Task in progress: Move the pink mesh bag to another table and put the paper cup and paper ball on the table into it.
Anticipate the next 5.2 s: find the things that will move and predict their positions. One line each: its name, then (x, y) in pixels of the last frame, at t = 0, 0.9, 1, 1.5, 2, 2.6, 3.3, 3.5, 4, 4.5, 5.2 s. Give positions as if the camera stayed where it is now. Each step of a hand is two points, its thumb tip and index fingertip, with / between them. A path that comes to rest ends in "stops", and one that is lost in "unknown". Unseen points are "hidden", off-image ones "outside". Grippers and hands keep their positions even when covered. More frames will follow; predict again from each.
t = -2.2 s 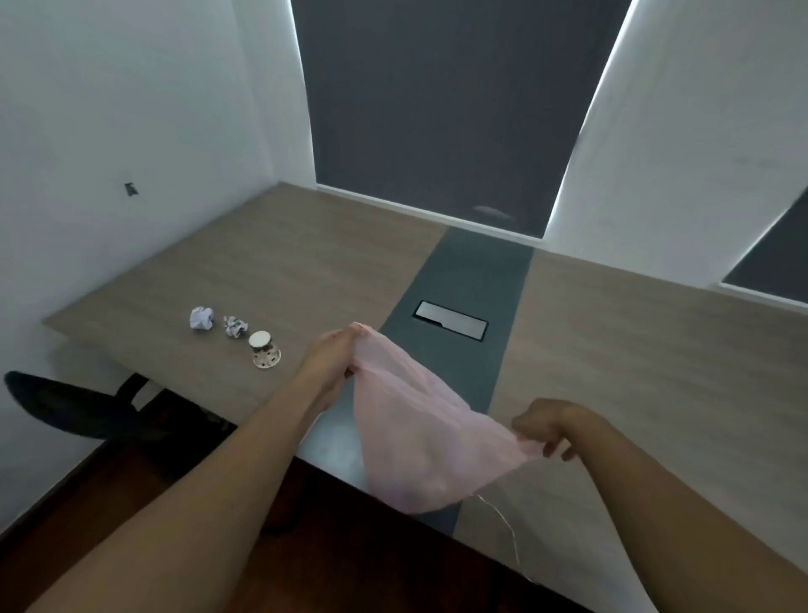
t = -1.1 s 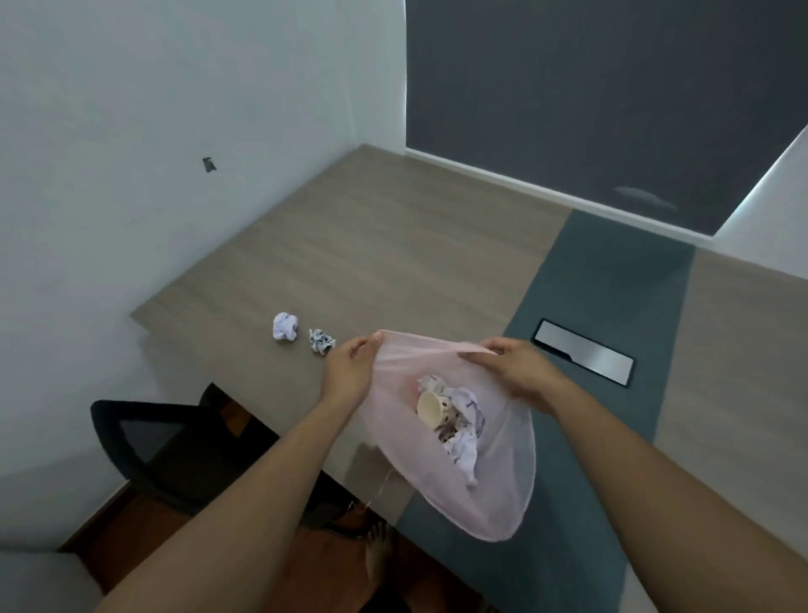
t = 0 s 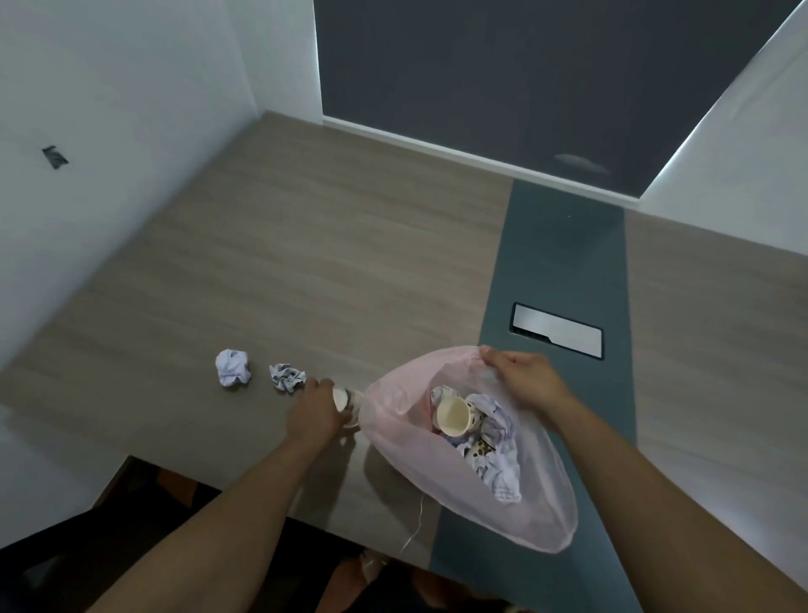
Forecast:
pink mesh bag: (470, 445) (433, 418) (426, 415) (413, 414) (413, 418) (397, 389) (388, 397) (389, 400) (385, 400) (349, 388) (300, 365)
spotted paper cup: (346, 406) (413, 429) (409, 428) (386, 415) (383, 414) (373, 393) (352, 385) (351, 386) (335, 380) (320, 375) hidden
printed crumpled paper ball: (287, 378) (287, 378) (287, 378) (310, 355) (337, 327) (367, 362) (360, 362) (359, 363) hidden hidden hidden
white crumpled paper ball: (232, 368) (232, 368) (232, 368) (232, 368) (232, 368) (232, 368) (237, 377) (257, 375) (381, 388) hidden hidden
left hand: (354, 405)/(334, 395) (412, 421)/(388, 401) (409, 412)/(385, 392) (311, 366)/(304, 345) (328, 327)/(336, 320) (372, 362)/(364, 354) (239, 396)/(243, 380) (267, 382)/(259, 373) (380, 385)/(383, 366) (292, 421)/(276, 383) (207, 431)/(214, 406)
right hand: (484, 345)/(479, 365) (461, 320)/(454, 332) (461, 317)/(454, 330) (438, 305)/(431, 316) (422, 300)/(418, 313) (408, 287)/(398, 304) (404, 294)/(392, 306) (403, 297)/(394, 305) (394, 294)/(382, 307) (396, 279)/(384, 300) (375, 336)/(369, 347)

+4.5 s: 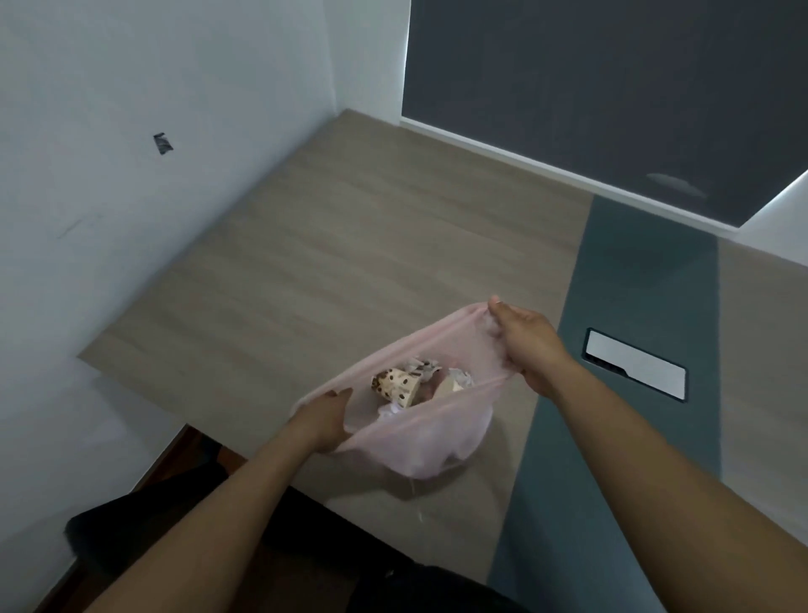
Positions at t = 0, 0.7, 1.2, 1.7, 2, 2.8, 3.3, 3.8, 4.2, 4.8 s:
pink mesh bag: (417, 398) (373, 369) (372, 380) (372, 380) (372, 380) (372, 380) (372, 380) (372, 380) (372, 380) (355, 372)
black mesh-back armchair: (164, 518) (164, 518) (164, 518) (253, 587) (253, 570) outside outside outside stops
white crumpled paper ball: hidden hidden hidden (287, 605) (273, 558) outside outside (259, 592) stops
white crumpled paper ball: hidden hidden hidden (260, 588) (249, 538) (212, 590) (216, 595) (243, 556) stops
left hand: (362, 425)/(346, 383) (288, 425)/(295, 401) (196, 596)/(222, 551) outside/(197, 572) outside/(195, 574) outside outside outside (215, 488)/(237, 487) (332, 382)/(340, 390)
right hand: (492, 297)/(476, 317) (464, 354)/(456, 364) (433, 535)/(431, 515) outside outside/(284, 607) outside outside outside (365, 377)/(369, 377) (359, 356)/(360, 355)

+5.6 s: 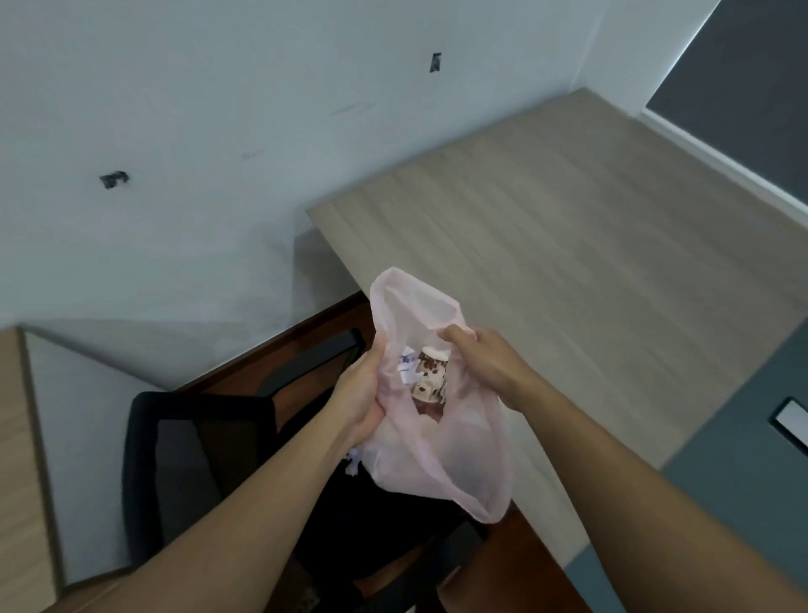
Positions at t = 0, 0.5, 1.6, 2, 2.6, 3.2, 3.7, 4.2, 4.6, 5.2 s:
pink mesh bag: (436, 404) (428, 433) (414, 425) (418, 422) (415, 424) (415, 423) (425, 422) (415, 422) (415, 422) (425, 420)
white crumpled paper ball: (353, 463) (353, 463) (353, 463) (353, 463) (346, 459) (334, 412) (397, 437) (405, 419) stops
white crumpled paper ball: (348, 421) (348, 421) (348, 421) (348, 421) (348, 421) (348, 421) (348, 421) (349, 416) (332, 399) (420, 432)
left hand: (392, 329)/(413, 345) (366, 414)/(377, 419) (348, 453)/(353, 452) (360, 457)/(345, 453) (361, 461)/(337, 446) (331, 409)/(331, 405) (410, 433)/(403, 446) (358, 419)/(345, 408) (337, 396)/(328, 386) (387, 403)/(382, 413)
right hand: (443, 329)/(444, 357) (463, 361)/(472, 378) (452, 367)/(461, 340) (449, 366)/(459, 339) stops

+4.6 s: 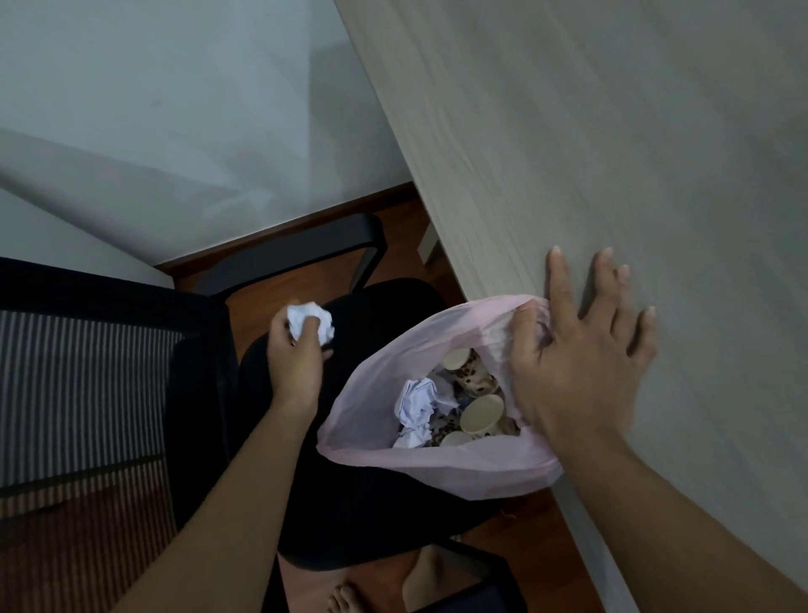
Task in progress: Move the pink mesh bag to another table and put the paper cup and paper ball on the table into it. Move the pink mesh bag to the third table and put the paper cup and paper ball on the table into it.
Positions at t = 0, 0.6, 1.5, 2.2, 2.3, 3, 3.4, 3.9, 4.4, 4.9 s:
pink mesh bag: (437, 399) (458, 398) (412, 389) outside outside (787, 189) stops
black mesh-back armchair: (240, 430) (240, 430) (240, 430) (240, 430) (240, 430) (240, 430) (240, 430) (312, 414) (313, 409) (373, 389)
white crumpled paper ball: (311, 324) (441, 428) hidden hidden hidden hidden hidden hidden hidden hidden
left hand: (315, 321)/(305, 302) (391, 359)/(378, 373) (208, 293)/(230, 343) unknown
right hand: (537, 305)/(574, 248) (540, 307)/(575, 251) (618, 262)/(633, 342) unknown

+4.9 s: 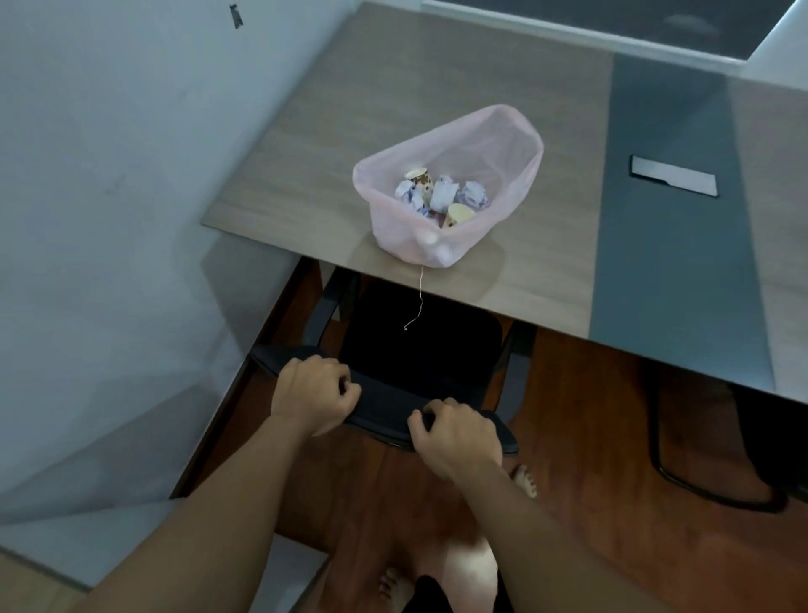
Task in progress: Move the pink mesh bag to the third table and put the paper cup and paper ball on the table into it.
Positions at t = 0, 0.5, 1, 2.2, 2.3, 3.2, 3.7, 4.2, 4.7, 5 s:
pink mesh bag: (446, 187) (446, 187) (446, 187) (447, 195) (441, 198) (268, 181) outside outside outside outside
black mesh-back armchair: (398, 373) (408, 345) (406, 328) (417, 328) (417, 328) (417, 328) hidden hidden hidden hidden
left hand: (352, 380)/(339, 396) (380, 307)/(367, 320) (385, 277)/(370, 287) (395, 177)/(382, 213) (398, 198)/(387, 215) (72, 225)/(121, 239) unknown
right hand: (415, 408)/(428, 409) (440, 325)/(449, 332) (443, 293)/(452, 309) (559, 137)/(551, 170) (528, 112)/(537, 138) outside/(296, 6) outside outside outside outside

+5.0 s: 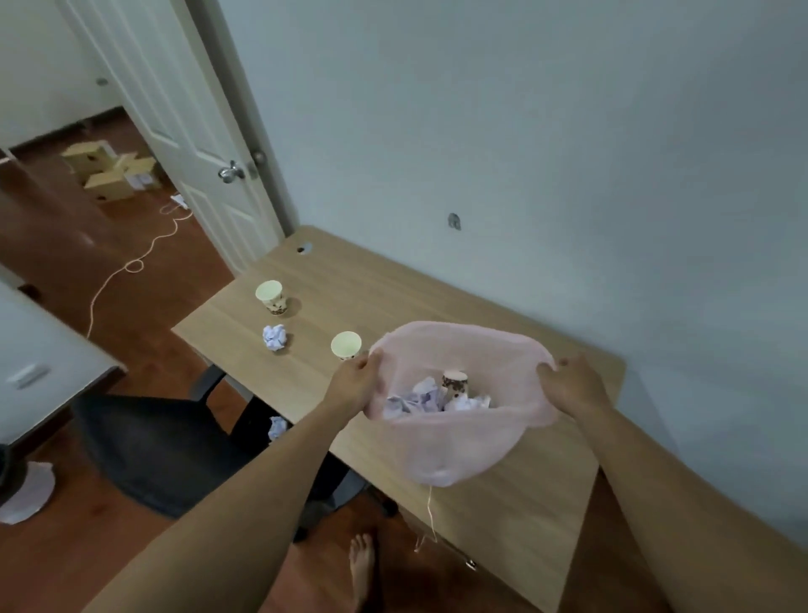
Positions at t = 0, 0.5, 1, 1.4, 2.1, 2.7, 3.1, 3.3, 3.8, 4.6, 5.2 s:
pink mesh bag: (457, 398) (400, 378) (376, 388) (367, 388) (374, 390) (376, 383) (395, 367) (392, 370) (387, 374) (369, 387) (306, 367)
white crumpled paper ball: hidden hidden hidden (345, 369) (308, 330) (358, 386) hidden hidden hidden hidden hidden
spotted paper cup: (347, 346) (347, 346) (347, 346) (347, 346) (347, 346) (347, 346) (347, 346) (351, 350) (371, 309) (356, 380) (295, 373)
left hand: (377, 348)/(383, 375) (363, 317)/(368, 339) (316, 344)/(318, 355) (344, 377)/(336, 388) (316, 335)/(317, 342) (391, 372)/(390, 381) (350, 329)/(351, 316) (349, 365)/(356, 334) (354, 298)/(367, 306) (331, 384)/(334, 369) (271, 389)/(290, 341)
right hand: (543, 366)/(555, 370) (429, 331)/(462, 304) (409, 351)/(414, 348) (404, 330)/(411, 348) (427, 327)/(423, 343) (436, 322)/(440, 343) (462, 319)/(461, 341) (452, 323)/(452, 345) (440, 322)/(437, 340) (445, 335)/(440, 357) (396, 304)/(399, 327)

